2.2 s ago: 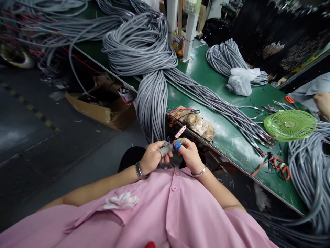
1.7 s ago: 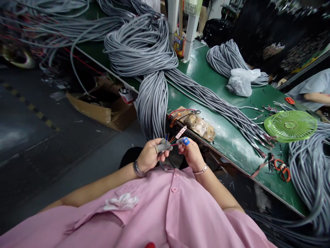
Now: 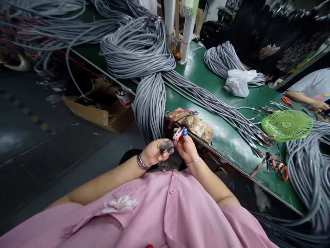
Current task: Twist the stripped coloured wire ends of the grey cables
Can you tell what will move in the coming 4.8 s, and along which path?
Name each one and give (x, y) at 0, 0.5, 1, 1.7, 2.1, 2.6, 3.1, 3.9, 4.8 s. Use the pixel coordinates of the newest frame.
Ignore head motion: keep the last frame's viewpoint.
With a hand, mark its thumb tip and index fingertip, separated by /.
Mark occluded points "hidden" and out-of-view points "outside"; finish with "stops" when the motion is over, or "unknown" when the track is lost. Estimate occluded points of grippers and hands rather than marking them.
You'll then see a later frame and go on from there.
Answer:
left hand: (170, 146)/(170, 149) (173, 146)/(171, 150) (172, 148)/(172, 152) (173, 146)/(172, 151) (173, 151)/(171, 156) (173, 145)/(172, 150) (173, 146)/(172, 151) (173, 147)/(172, 151) (172, 149)/(171, 153)

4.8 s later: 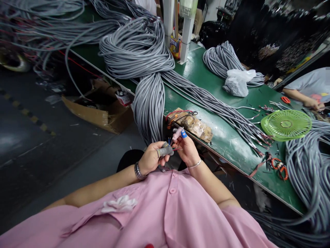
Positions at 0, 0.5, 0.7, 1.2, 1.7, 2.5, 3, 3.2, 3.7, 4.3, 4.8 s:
grey cable with coloured wire ends: (169, 148) (168, 147) (169, 147) (169, 147) (169, 146) (166, 146) (165, 148) (164, 148) (166, 153) stops
right hand: (183, 131)/(177, 133) (182, 130)/(176, 133) (182, 130)/(177, 135) (182, 130)/(177, 135) (182, 130)/(176, 133) (184, 128)/(176, 131) (183, 131)/(176, 133) (183, 132)/(175, 135) (171, 149)/(172, 148) (173, 146)/(174, 146) (170, 146)/(170, 146)

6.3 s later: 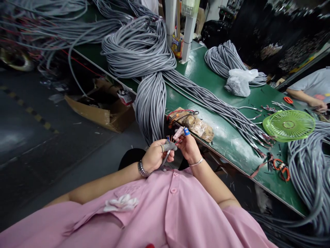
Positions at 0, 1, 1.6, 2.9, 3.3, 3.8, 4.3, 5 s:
left hand: (174, 145)/(173, 147) (171, 145)/(171, 147) (174, 151)/(172, 156) (174, 144)/(173, 148) (169, 145)/(169, 148) stops
right hand: (186, 128)/(179, 133) (186, 129)/(178, 132) (174, 146)/(174, 145) (185, 128)/(178, 133) stops

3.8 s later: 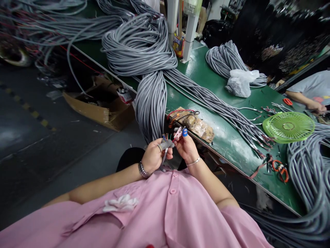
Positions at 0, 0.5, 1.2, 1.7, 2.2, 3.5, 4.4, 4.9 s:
left hand: (170, 142)/(170, 145) (170, 142)/(170, 145) (171, 143)/(171, 147) (170, 146)/(170, 150) (173, 151)/(171, 155) (172, 145)/(171, 148) (171, 144)/(171, 147) (168, 144)/(167, 147)
right hand: (184, 129)/(178, 132) (184, 129)/(178, 133) (185, 129)/(178, 132) (187, 131)/(177, 136) (173, 146)/(174, 146) (186, 128)/(178, 131) (184, 130)/(179, 133) (184, 134)/(178, 138)

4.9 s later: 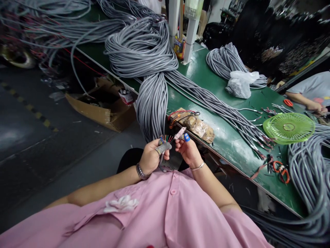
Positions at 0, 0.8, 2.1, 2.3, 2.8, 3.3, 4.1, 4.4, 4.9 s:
left hand: (169, 144)/(168, 147) (170, 146)/(168, 145) (173, 147)/(172, 143) (173, 147)/(173, 144) (168, 147)/(167, 145) (169, 149)/(167, 147) (169, 148)/(166, 146) (169, 148)/(166, 145) (173, 154)/(168, 148)
right hand: (185, 135)/(179, 138) (174, 143)/(177, 144) (185, 129)/(178, 134) (184, 130)/(178, 134) (180, 145)/(174, 147) (173, 149)/(173, 147) (174, 147)/(175, 148) stops

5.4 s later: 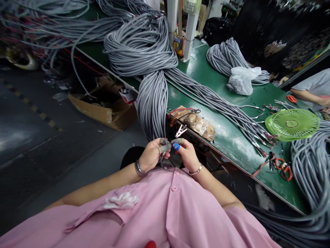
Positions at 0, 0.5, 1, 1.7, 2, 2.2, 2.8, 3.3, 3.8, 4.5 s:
left hand: (171, 146)/(168, 146) (169, 145)/(166, 144) (169, 146)/(167, 146) (172, 149)/(170, 143) (172, 152)/(173, 148) (174, 155)/(175, 150) (173, 145)/(172, 141) (173, 146)/(173, 142) (165, 156)/(170, 148) (157, 148)/(164, 149)
right hand: (174, 145)/(174, 143) (178, 142)/(176, 146) (173, 146)/(174, 144) (177, 143)/(177, 145) (176, 144)/(177, 145) (176, 144)/(177, 144) (186, 129)/(178, 134) (189, 127)/(177, 131) (194, 140)/(187, 142) (193, 149)/(191, 148)

